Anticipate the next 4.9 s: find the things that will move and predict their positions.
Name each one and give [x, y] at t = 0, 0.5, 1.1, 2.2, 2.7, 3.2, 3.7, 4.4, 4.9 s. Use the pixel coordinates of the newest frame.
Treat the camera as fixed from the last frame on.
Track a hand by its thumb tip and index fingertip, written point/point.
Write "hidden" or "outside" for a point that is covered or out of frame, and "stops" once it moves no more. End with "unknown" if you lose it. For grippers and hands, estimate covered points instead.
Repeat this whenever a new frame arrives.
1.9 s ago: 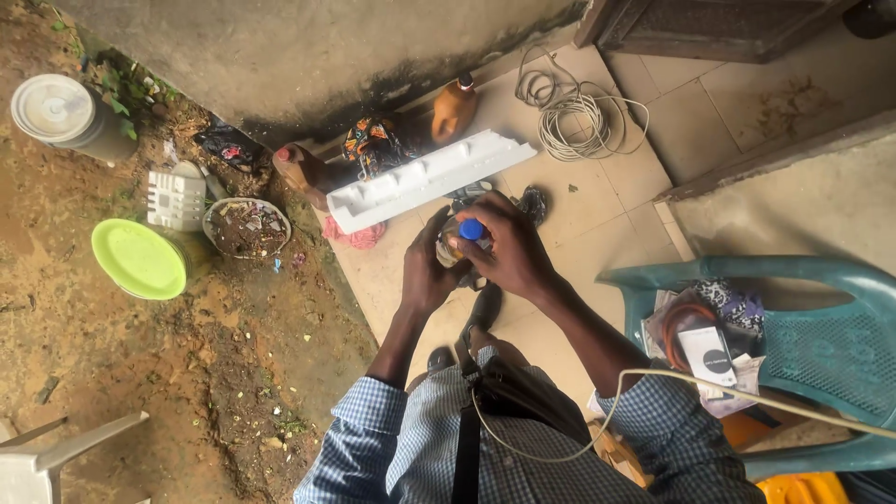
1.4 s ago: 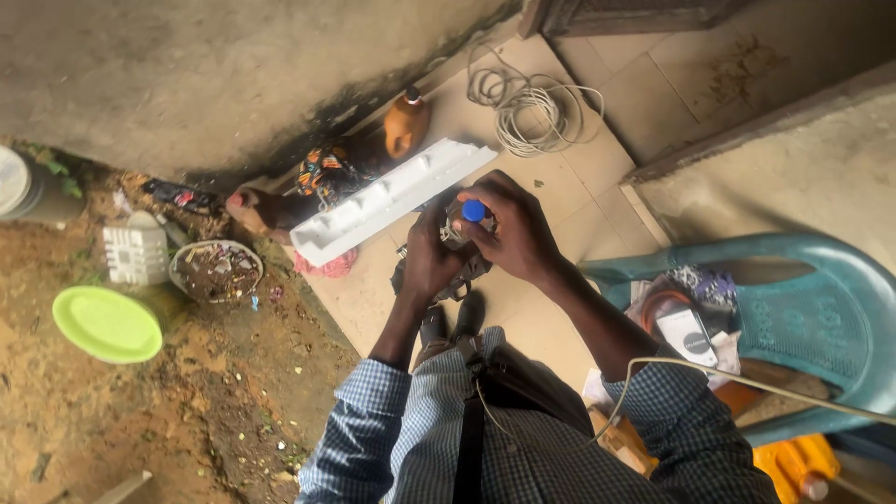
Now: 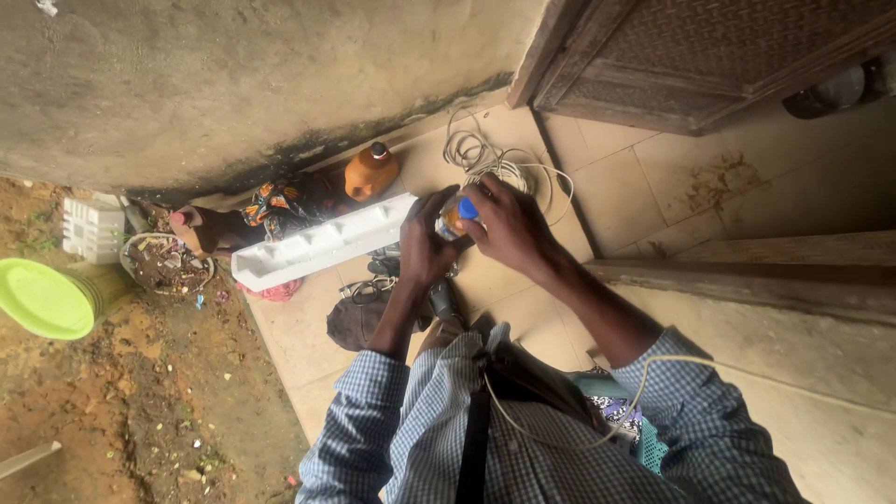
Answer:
small clear plastic bottle with blue cap: [458, 217] [460, 123] [461, 114] [465, 124] [465, 170] stops
left hand: [472, 236]/[452, 186] [453, 144]/[432, 124] [465, 134]/[455, 130] [458, 136]/[455, 130] [454, 134]/[451, 126] [442, 127]/[438, 115] [424, 134]/[424, 124] [406, 258]/[405, 250] [370, 390]/[371, 379]
right hand: [466, 225]/[467, 193] [466, 127]/[461, 107] [469, 117]/[463, 108] [476, 132]/[466, 120] [461, 127]/[457, 112] [451, 114]/[448, 95] [434, 128]/[426, 103] [425, 253]/[406, 235] [391, 389]/[364, 382]

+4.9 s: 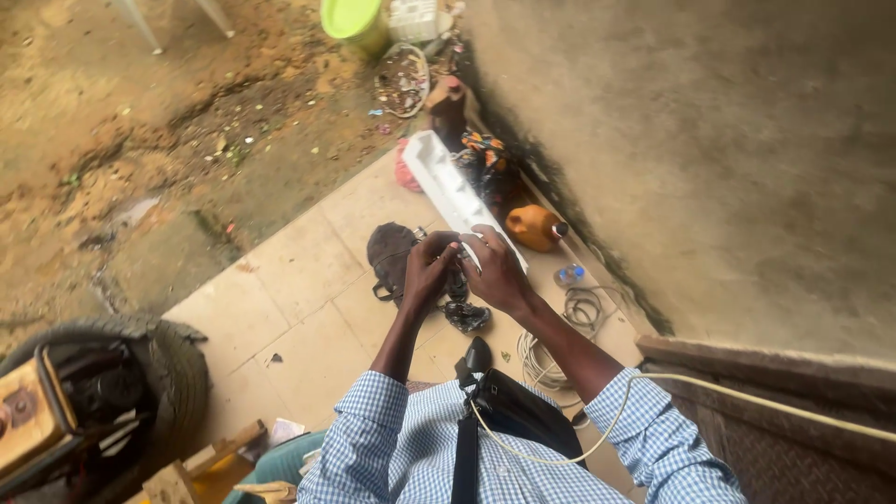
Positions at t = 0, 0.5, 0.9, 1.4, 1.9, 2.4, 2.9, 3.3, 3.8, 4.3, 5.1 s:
left hand: [457, 244]/[461, 242] [361, 226]/[366, 219] [312, 190]/[318, 185] [279, 43]/[284, 39] [470, 198]/[471, 205] [279, 263]/[276, 261] [185, 330]/[182, 326] [117, 394]/[114, 392] [61, 428]/[60, 427] [38, 445]/[38, 445] outside
right hand: [463, 262]/[463, 237] [373, 242]/[370, 217] [323, 203]/[318, 176] [291, 58]/[294, 22] [454, 184]/[457, 211] [281, 255]/[260, 259] [182, 326]/[165, 332] [125, 385]/[101, 399] [52, 423]/[33, 435] [1, 436]/outside outside

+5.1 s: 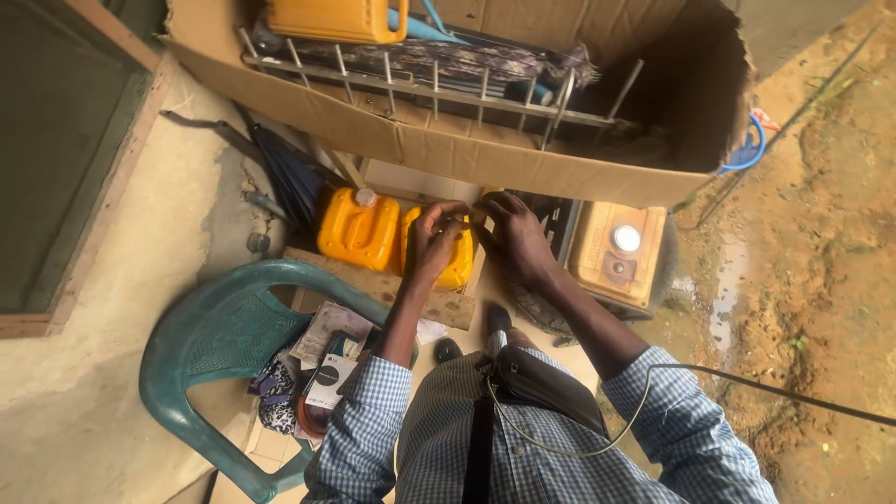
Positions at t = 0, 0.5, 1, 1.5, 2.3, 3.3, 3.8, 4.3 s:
yellow jerrycan with black cap: [333, 18] [333, 18] [333, 18] outside outside outside outside [387, 78]
left hand: [461, 217]/[465, 207] [434, 135]/[438, 124] [442, 52]/[432, 33] [442, 12]/outside [436, 10]/outside [435, 47]/[377, 34] [441, 98]/[390, 81] [416, 164]/[381, 147]
right hand: [477, 230]/[476, 205] [447, 150]/[442, 118] [440, 34]/[434, 4] outside outside [474, 17]/[471, 5] [485, 81]/[483, 63] [465, 152]/[465, 142]

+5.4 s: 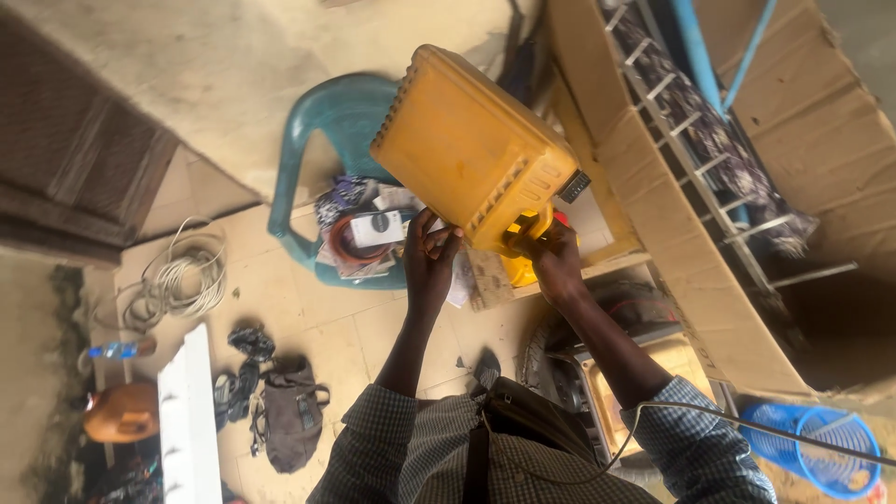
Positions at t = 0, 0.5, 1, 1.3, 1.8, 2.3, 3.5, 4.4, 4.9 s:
yellow jerrycan with black cap: [473, 150] [304, 211] [138, 324] [78, 374] [36, 411] [51, 411] [86, 395] [147, 361] [164, 360]
left hand: [458, 231]/[438, 206] [328, 287]/[305, 272] [182, 391]/[162, 379] [118, 442]/[103, 430] [80, 469]/[74, 456] [95, 459]/[89, 454] [84, 410]/[95, 417] [155, 355]/[166, 364] [168, 354]/[178, 361]
right hand: [515, 242]/[517, 229] [388, 272]/[381, 260] [249, 361]/[249, 351] [196, 400]/[198, 385] [153, 418]/[153, 401] [146, 405]/[151, 388] [114, 365]/[117, 344] [174, 338]/[165, 339] [187, 341]/[179, 342]

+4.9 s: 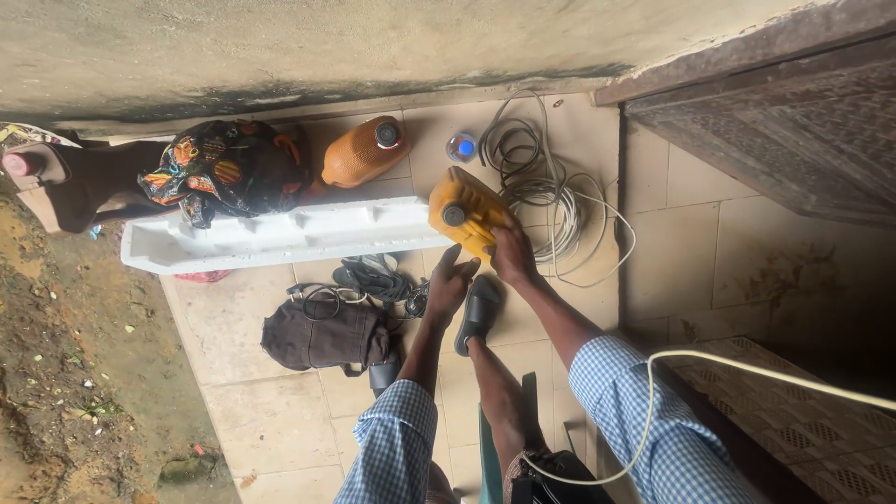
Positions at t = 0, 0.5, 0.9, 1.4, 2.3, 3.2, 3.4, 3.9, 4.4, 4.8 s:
yellow jerrycan with black cap: [468, 213] [462, 210] [463, 206] [466, 206] [421, 254] stops
left hand: [476, 263]/[462, 246] [472, 252]/[456, 241] [474, 249]/[459, 237] [475, 245]/[460, 234] [493, 322]/[473, 283] outside outside outside outside outside
right hand: [489, 247]/[490, 230] [482, 237]/[485, 218] [484, 230]/[486, 217] [490, 230]/[489, 209] [495, 325]/[503, 299] outside outside outside outside outside

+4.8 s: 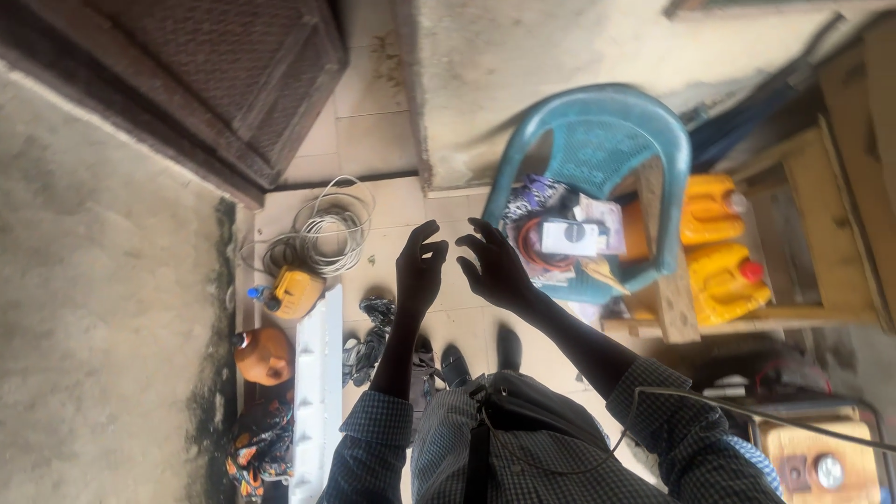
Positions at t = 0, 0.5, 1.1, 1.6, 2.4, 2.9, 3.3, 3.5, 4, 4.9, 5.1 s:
left hand: [443, 245]/[434, 223] [556, 246]/[556, 226] [705, 320]/[704, 303] [831, 354]/[832, 340] outside outside outside outside outside outside outside
right hand: [461, 262]/[460, 243] [569, 275]/[574, 251] [736, 347]/[748, 333] [838, 377]/[853, 366] outside outside outside outside outside outside outside

